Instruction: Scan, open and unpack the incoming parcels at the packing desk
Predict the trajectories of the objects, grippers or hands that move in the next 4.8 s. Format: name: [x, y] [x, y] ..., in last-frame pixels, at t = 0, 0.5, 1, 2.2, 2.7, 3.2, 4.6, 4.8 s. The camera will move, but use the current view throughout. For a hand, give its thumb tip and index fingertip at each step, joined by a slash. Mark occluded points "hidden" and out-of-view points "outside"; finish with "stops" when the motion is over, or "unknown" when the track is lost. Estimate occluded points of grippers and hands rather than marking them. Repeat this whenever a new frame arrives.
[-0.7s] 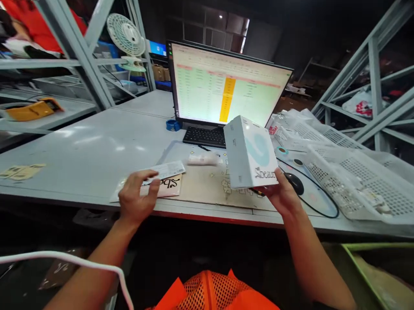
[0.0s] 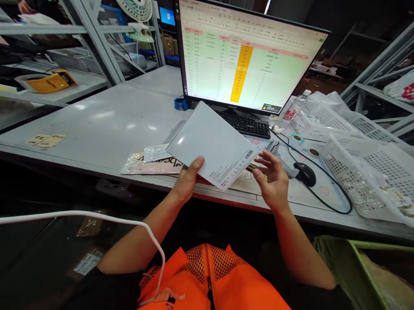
white product box: [212, 145] [223, 149] [209, 140] hidden hidden hidden hidden hidden
grey barcode scanner: [282, 159] [282, 159] [273, 155] [272, 162] stops
clear packet with white printed label: [157, 153] [157, 153] [157, 153] [157, 153] [157, 153] [157, 153] [184, 136] [184, 136]
left hand: [201, 157]/[202, 155] [226, 182]/[207, 148] [218, 172]/[183, 143] unknown
right hand: [251, 175]/[255, 157] [249, 166]/[244, 157] [271, 163]/[280, 153] [279, 161]/[283, 151] [296, 172]/[299, 163] [299, 171]/[303, 163] stops

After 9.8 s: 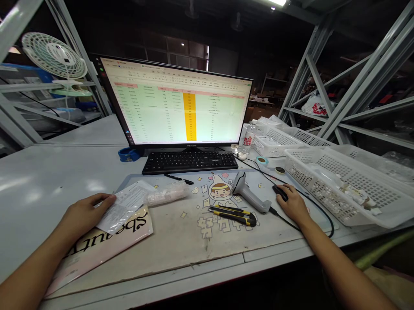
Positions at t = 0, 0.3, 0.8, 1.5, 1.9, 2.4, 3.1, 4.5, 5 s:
clear packet with white printed label: [124, 207] [124, 207] [124, 207] [124, 206] [126, 206] [126, 207] [126, 207] [108, 212] [108, 212]
left hand: [115, 193]/[112, 199] [115, 194]/[112, 199] [115, 194]/[113, 198] [114, 193]/[113, 198] [115, 193]/[113, 199] [114, 193]/[115, 199] [115, 196]/[116, 200] [160, 169]/[155, 164] [166, 173]/[162, 165]

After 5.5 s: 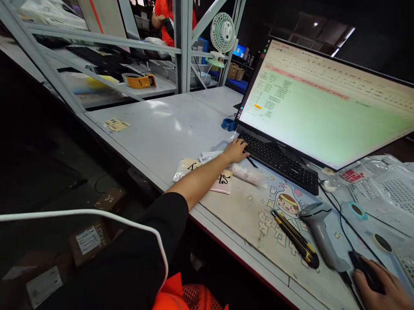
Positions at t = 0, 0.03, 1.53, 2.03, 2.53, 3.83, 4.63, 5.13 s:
left hand: [248, 152]/[247, 143] [247, 150]/[246, 142] [247, 157]/[247, 145] [250, 159]/[248, 145] [252, 161]/[251, 148] stops

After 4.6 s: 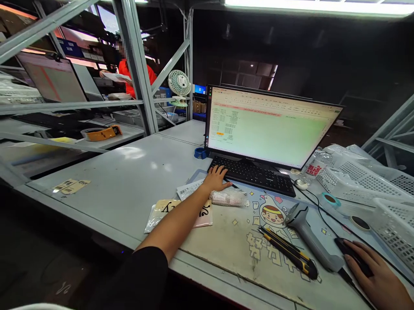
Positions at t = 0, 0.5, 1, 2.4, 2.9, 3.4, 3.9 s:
black computer mouse: [353, 256] [353, 256] [354, 254] [358, 260] [357, 254] [357, 257] [376, 267]
left hand: [232, 183]/[227, 170] [232, 183]/[228, 170] [232, 181]/[227, 169] [232, 181]/[228, 170] [233, 181]/[230, 170] [232, 178]/[229, 170] [208, 192]/[209, 180]
right hand: [347, 255]/[344, 242] [346, 255]/[343, 242] [346, 256]/[344, 242] [351, 258]/[348, 245] [351, 253]/[348, 242] [350, 255]/[347, 243] [323, 242]/[323, 229]

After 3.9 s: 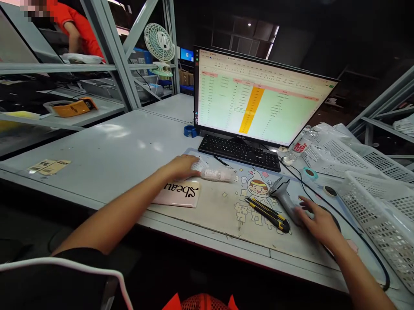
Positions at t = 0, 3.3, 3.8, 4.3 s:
black computer mouse: [332, 222] [325, 215] stops
small white envelope: [197, 164] [187, 164] stops
right hand: [297, 207]/[298, 198] [320, 217]/[324, 206] stops

